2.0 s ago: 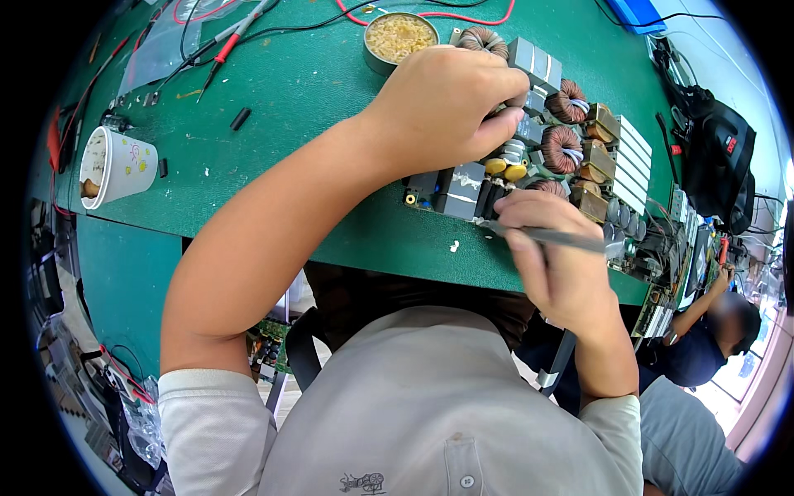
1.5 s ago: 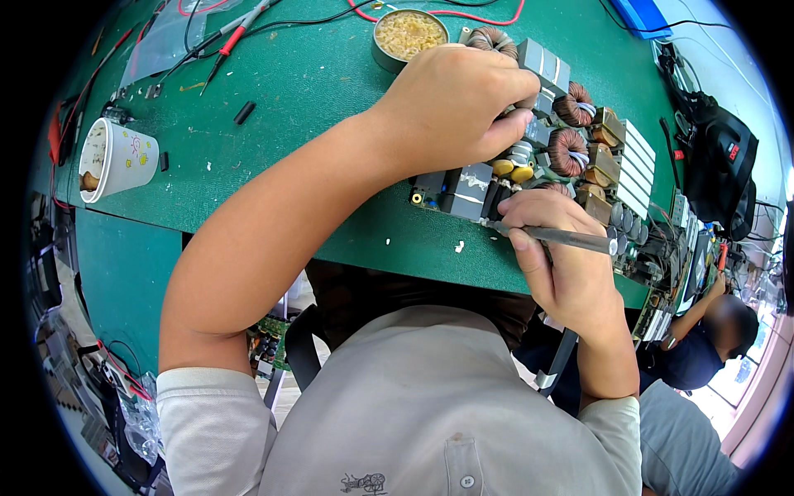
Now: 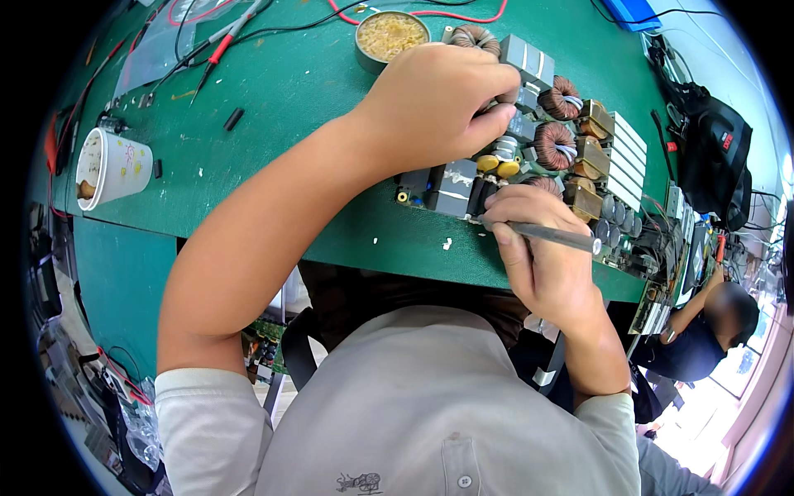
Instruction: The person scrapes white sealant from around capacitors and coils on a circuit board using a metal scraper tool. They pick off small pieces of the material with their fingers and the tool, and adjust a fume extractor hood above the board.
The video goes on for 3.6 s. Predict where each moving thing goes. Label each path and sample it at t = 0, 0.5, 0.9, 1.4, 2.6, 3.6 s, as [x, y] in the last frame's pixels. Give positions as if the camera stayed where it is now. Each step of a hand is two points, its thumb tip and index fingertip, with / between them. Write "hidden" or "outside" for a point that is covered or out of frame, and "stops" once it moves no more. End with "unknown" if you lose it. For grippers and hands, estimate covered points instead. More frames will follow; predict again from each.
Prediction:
silver metal scraper knife: [537, 232] [545, 233] [528, 252] [546, 223] [552, 233] [552, 266]
right hand: [488, 226]/[494, 216] [495, 231]/[498, 216] [489, 236]/[489, 225] [498, 221]/[501, 209] [500, 227]/[505, 214] [516, 258]/[529, 240]

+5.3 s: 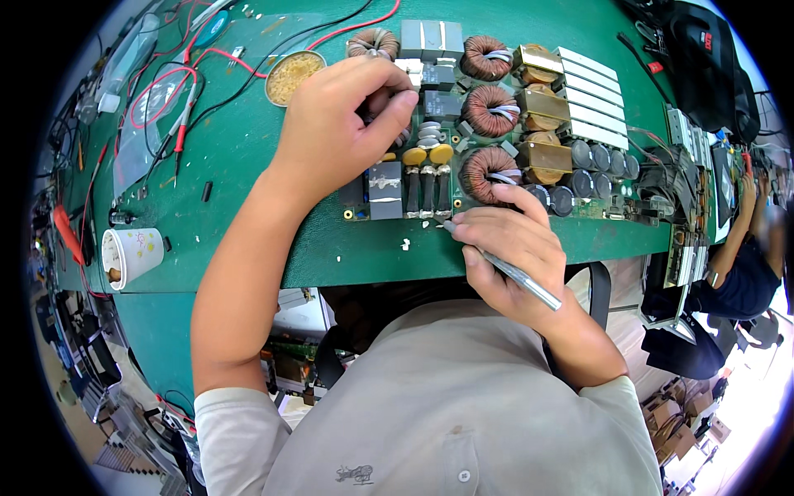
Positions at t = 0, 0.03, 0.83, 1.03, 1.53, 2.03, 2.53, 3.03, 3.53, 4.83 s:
silver metal scraper knife: [500, 264] [501, 260] [496, 227] [491, 216] [504, 219] [486, 210] [487, 227] [502, 239] [489, 274] [474, 276]
right hand: [466, 245]/[463, 232] [465, 244]/[463, 231] [458, 228]/[457, 217] [457, 225]/[451, 210] [465, 223]/[463, 212] [453, 219]/[451, 207] [454, 224]/[449, 213] [465, 230]/[461, 223] [470, 256]/[464, 244] [467, 289]/[473, 248]

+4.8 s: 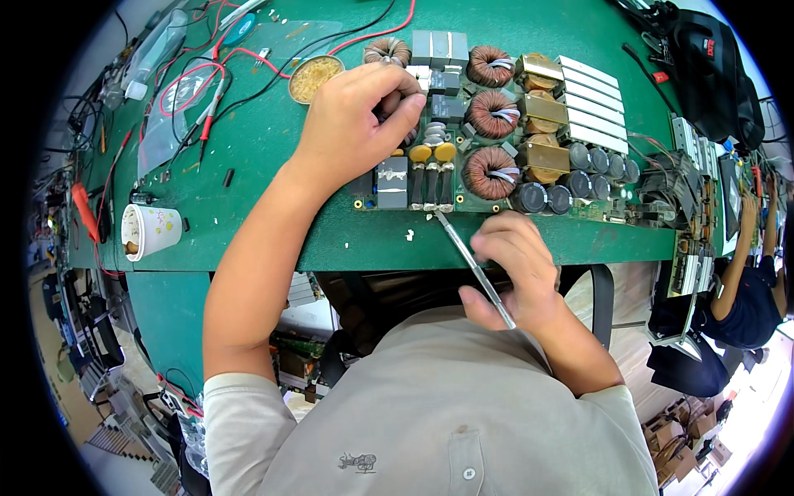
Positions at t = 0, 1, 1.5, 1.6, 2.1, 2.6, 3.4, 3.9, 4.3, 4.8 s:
silver metal scraper knife: [475, 269] [475, 264] [477, 265] [478, 266] [480, 273] [520, 265] [500, 169] [496, 178] [478, 171] [483, 190]
left hand: [417, 102]/[411, 92] [418, 106]/[412, 96] [418, 106]/[412, 96] [418, 106]/[412, 96] [418, 107]/[412, 97] [419, 107]/[413, 97] [428, 107]/[418, 99] [426, 106]/[418, 100] [429, 106]/[419, 97] [433, 106]/[421, 98]
right hand: [468, 283]/[475, 241] [470, 274]/[466, 249] [471, 275]/[467, 255] [472, 274]/[466, 253] [476, 277]/[467, 260] [499, 268]/[498, 243] [459, 190]/[465, 183] [452, 199]/[457, 190] [442, 197]/[451, 187] [444, 206]/[447, 196]

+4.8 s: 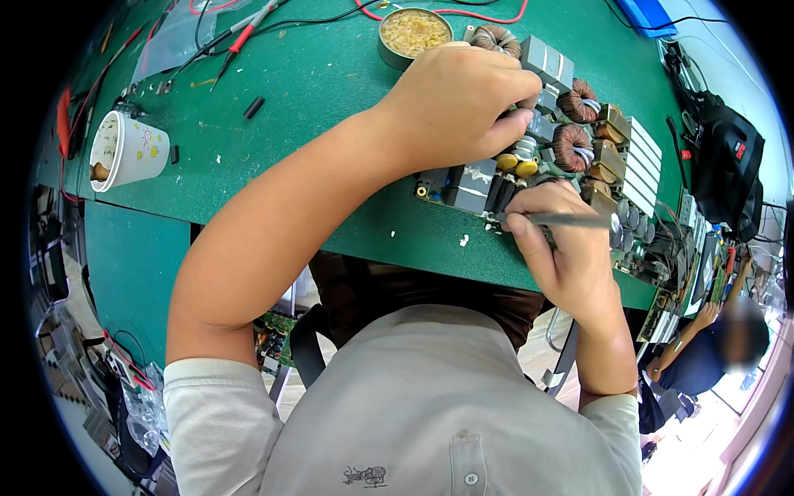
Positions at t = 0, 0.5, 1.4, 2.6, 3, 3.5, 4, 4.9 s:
silver metal scraper knife: [555, 219] [556, 235] [585, 239] [577, 222] [567, 219] [552, 249] [560, 272] [566, 248]
right hand: [510, 221]/[516, 213] [509, 228]/[518, 221] [542, 232]/[543, 222] [527, 223]/[527, 212] [518, 222]/[521, 211] [505, 240]/[510, 227] [510, 256]/[515, 237] [519, 241]/[521, 225]

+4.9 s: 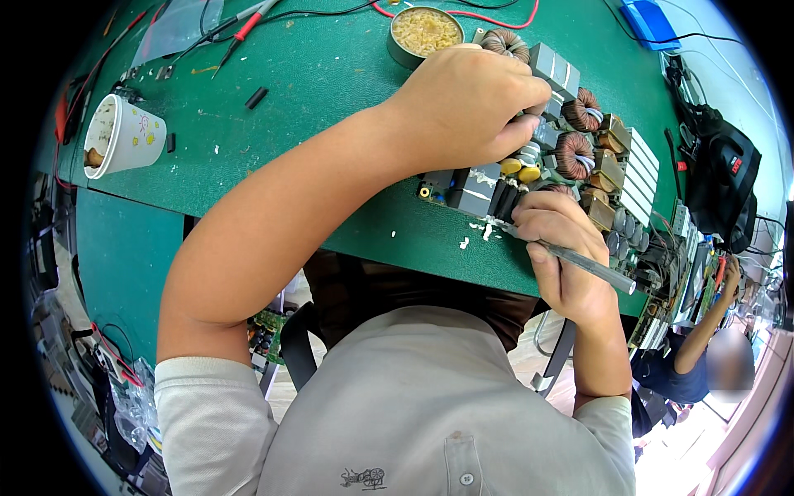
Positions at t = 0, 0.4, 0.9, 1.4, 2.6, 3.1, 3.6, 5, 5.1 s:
silver metal scraper knife: [564, 254] [546, 272] [553, 255] [555, 260] [568, 256] [582, 253] [571, 247] [568, 227] [565, 235]
right hand: [518, 245]/[522, 230] [501, 255]/[509, 236] [511, 246]/[512, 230] [513, 253]/[514, 237] [519, 246]/[520, 233] [537, 243]/[536, 224] [529, 243]/[528, 222] [519, 233]/[525, 221] [518, 237]/[525, 224]

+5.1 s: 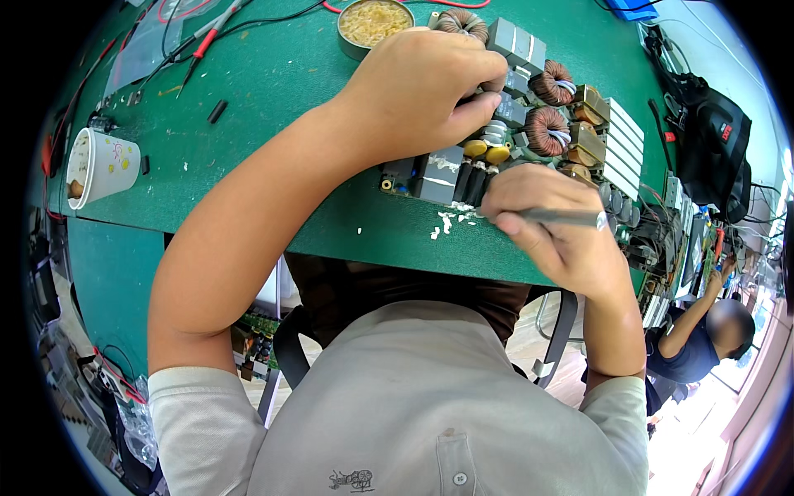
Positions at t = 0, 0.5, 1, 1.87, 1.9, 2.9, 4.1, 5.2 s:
silver metal scraper knife: [542, 216] [546, 207] [545, 231] [538, 238] [546, 234] [541, 233] [560, 221] [561, 225]
right hand: [491, 222]/[497, 207] [497, 217]/[501, 207] [491, 228]/[501, 212] [489, 236]/[499, 220] [491, 236]/[500, 220] [488, 229]/[499, 211] [523, 213]/[518, 205] [511, 221]/[512, 206]

